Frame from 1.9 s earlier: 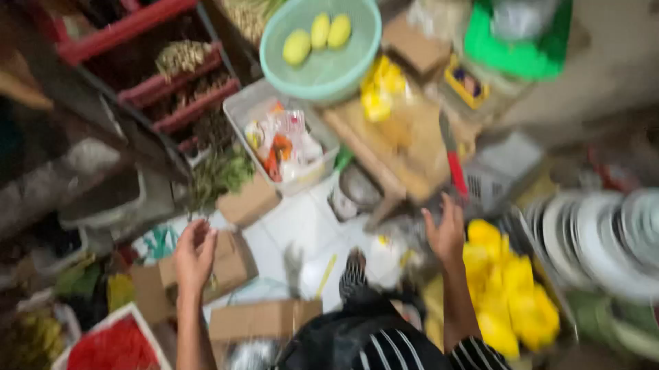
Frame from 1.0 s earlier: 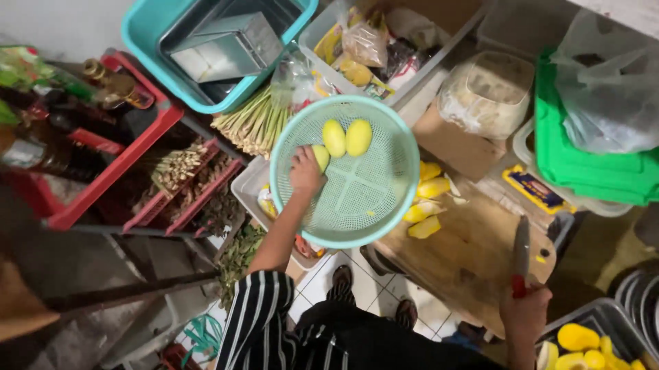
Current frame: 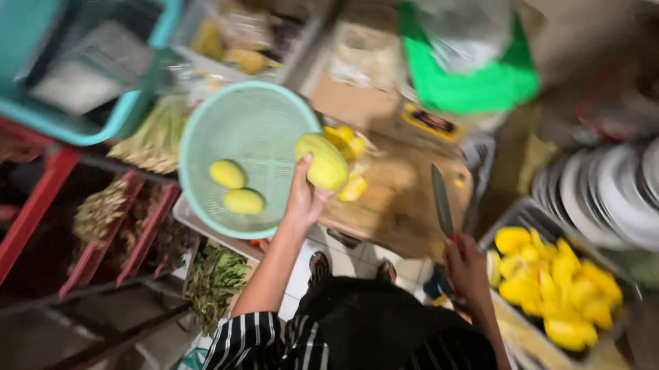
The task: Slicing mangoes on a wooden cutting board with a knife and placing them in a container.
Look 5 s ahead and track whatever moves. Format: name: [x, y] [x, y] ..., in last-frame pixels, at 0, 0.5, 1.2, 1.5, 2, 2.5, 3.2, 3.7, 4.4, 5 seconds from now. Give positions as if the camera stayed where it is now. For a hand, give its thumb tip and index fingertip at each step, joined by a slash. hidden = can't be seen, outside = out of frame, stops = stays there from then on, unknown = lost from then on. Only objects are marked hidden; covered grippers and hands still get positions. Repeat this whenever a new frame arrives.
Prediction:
red-handled knife: [445, 214] [433, 210] [422, 207] [420, 198] [421, 195] [415, 210] [414, 190] [420, 197] [422, 186] [421, 199]
peeled mango: [321, 162] [404, 194] [405, 184] [408, 181] [409, 181] [410, 181] [409, 175] [417, 190] [402, 183] [416, 192]
left hand: [307, 158]/[320, 150] [404, 215]/[398, 173] [402, 197]/[403, 180] [403, 198]/[401, 181] [403, 196]/[401, 179] [400, 197]/[398, 180] [399, 189]/[397, 172] [406, 204]/[400, 183] [403, 182]/[385, 174] [411, 200]/[397, 176]
right hand: [450, 245]/[448, 243] [432, 256]/[434, 249] [420, 249]/[421, 225] [426, 244]/[419, 215] [424, 239]/[415, 206] [417, 240]/[426, 234] [410, 202]/[408, 224] [413, 213]/[418, 213] [417, 214]/[418, 222] [409, 221]/[421, 220]

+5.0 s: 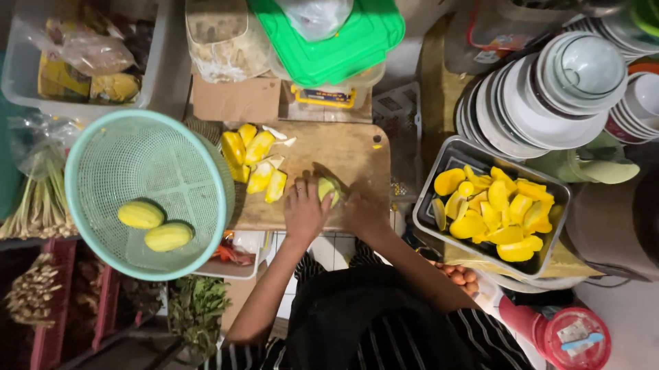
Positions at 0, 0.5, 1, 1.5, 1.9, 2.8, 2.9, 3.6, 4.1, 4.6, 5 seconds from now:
red-handled knife: [342, 189] [335, 189] [335, 188] [338, 191] [333, 189] [334, 190] [334, 194] [338, 198] [330, 193] [343, 180] [329, 149]
peeled mango: [326, 191] [319, 189] [316, 188] [325, 196] [320, 192] [322, 198] [320, 200] [319, 190] [319, 192] [313, 200] [301, 228]
left hand: [332, 194]/[311, 175] [313, 176]/[305, 178] [308, 169]/[304, 181] [330, 201]/[310, 187] [324, 185]/[307, 182] [319, 182]/[308, 183] [318, 183]/[305, 186] [326, 197]/[306, 176] [326, 202]/[305, 185] [324, 219]/[304, 186] [320, 242]/[285, 214]
right hand: [343, 211]/[356, 203] [344, 211]/[352, 203] [349, 208]/[351, 198] [352, 210]/[355, 210] [340, 208]/[350, 208] [339, 203]/[345, 201] [338, 215]/[350, 210] [345, 213]/[354, 214] [344, 212]/[349, 210] [355, 208]/[362, 199] [346, 164]/[349, 146]

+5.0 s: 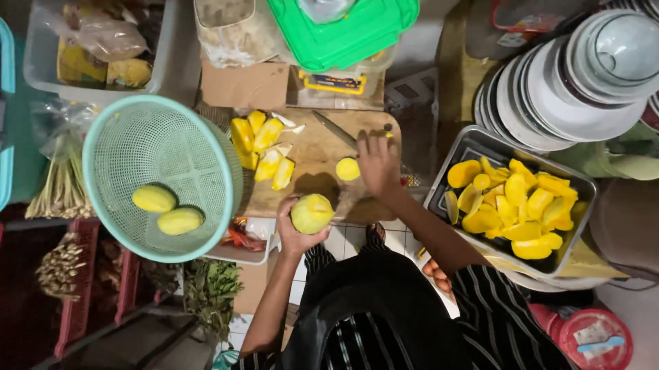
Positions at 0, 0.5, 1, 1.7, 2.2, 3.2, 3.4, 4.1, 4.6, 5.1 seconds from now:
red-handled knife: [342, 135] [355, 136] [357, 133] [355, 188] [340, 203] [333, 188] [330, 180] [340, 194] [332, 190] [337, 196]
peeled mango: [312, 214] [315, 207] [330, 175] [325, 179] [319, 180] [320, 181] stops
left hand: [332, 228]/[297, 200] [321, 217]/[312, 190] [343, 194]/[317, 149] [328, 196]/[313, 178] [318, 193]/[306, 177] [320, 189]/[313, 183] [316, 186]/[311, 181] [315, 177]/[308, 179] [313, 182]/[308, 183] [310, 184]/[306, 186]
right hand: [358, 150]/[362, 131] [408, 169]/[408, 175] [370, 168]/[381, 141] [373, 218]/[378, 207] [352, 226]/[364, 231] [351, 210]/[352, 209] [347, 199]/[352, 188] [356, 208]/[360, 201] [340, 203]/[347, 196] [346, 212]/[354, 198]

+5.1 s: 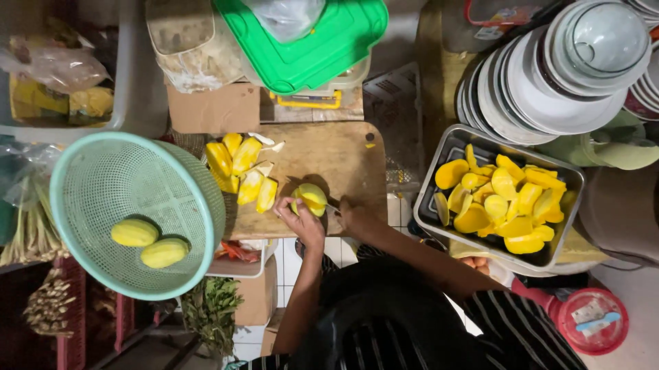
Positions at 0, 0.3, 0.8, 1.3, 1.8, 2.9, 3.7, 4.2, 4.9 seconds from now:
red-handled knife: [328, 206] [328, 200] [322, 171] [344, 211] [342, 202] [308, 197] [319, 202] [320, 197] [336, 194]
left hand: [300, 199]/[295, 202] [282, 203]/[280, 200] [278, 205]/[278, 194] [294, 194]/[289, 189] [315, 206]/[295, 181] [311, 204]/[296, 189] [310, 200]/[292, 187] [311, 196]/[291, 186] [304, 202]/[296, 186]
right hand: [338, 222]/[346, 207] [334, 208]/[341, 199] [335, 193]/[345, 189] [366, 243]/[375, 240] [353, 225]/[364, 224] [338, 214]/[338, 220] [338, 213]/[342, 225] [333, 218]/[340, 208] [343, 210]/[354, 202]

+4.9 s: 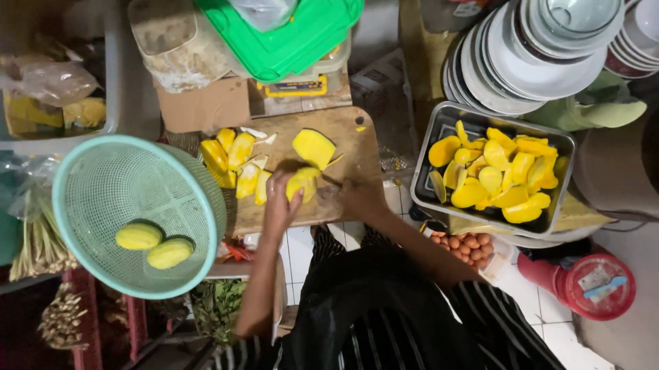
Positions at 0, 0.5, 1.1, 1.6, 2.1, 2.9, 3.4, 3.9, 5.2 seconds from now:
red-handled knife: [332, 181] [326, 194] [316, 195] [308, 184] [324, 201] [328, 201] [315, 195] [320, 184] [327, 210]
narrow mango slice: hidden hidden hidden hidden hidden [302, 186] [303, 185] [305, 159] [285, 160]
left hand: [301, 189]/[291, 174] [301, 186]/[290, 178] [305, 188]/[295, 182] [305, 187]/[296, 182] [311, 198]/[300, 194] [306, 196]/[293, 193] [304, 195]/[292, 193] [301, 200]/[290, 197] [303, 198]/[298, 193]
right hand: [341, 196]/[351, 187] [327, 202]/[343, 203] [342, 209]/[352, 215] [322, 196]/[333, 193] [330, 213]/[341, 212] [344, 209]/[353, 209] [327, 194]/[333, 192] [336, 189]/[339, 180] [341, 227]/[360, 231]

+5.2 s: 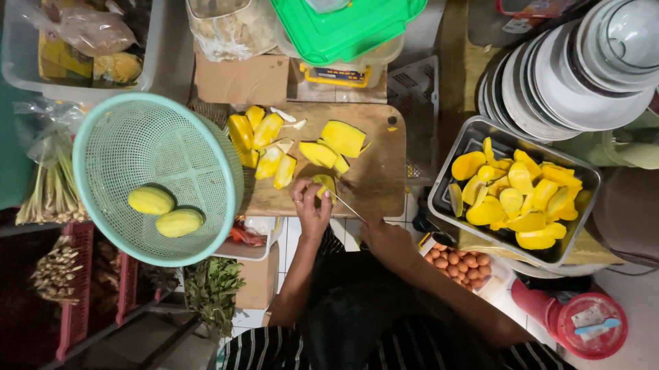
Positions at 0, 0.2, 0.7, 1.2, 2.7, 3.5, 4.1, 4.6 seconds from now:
red-handled knife: [349, 208] [347, 207] [344, 203] [325, 187] [332, 173] [337, 193] [336, 210] [324, 198]
peeled mango: [323, 185] [324, 187] [322, 188] [324, 189] [304, 202] [321, 192] stops
left hand: [327, 192]/[322, 185] [331, 194]/[323, 188] [330, 196]/[320, 192] [330, 197]/[319, 194] [297, 197]/[273, 188] [319, 202]/[317, 197] stops
right hand: [361, 227]/[379, 234] [358, 229]/[376, 232] [358, 223]/[366, 224] [347, 198]/[354, 204] [342, 193]/[352, 193] [348, 212]/[358, 198] [356, 234]/[368, 234] [336, 209]/[348, 213]

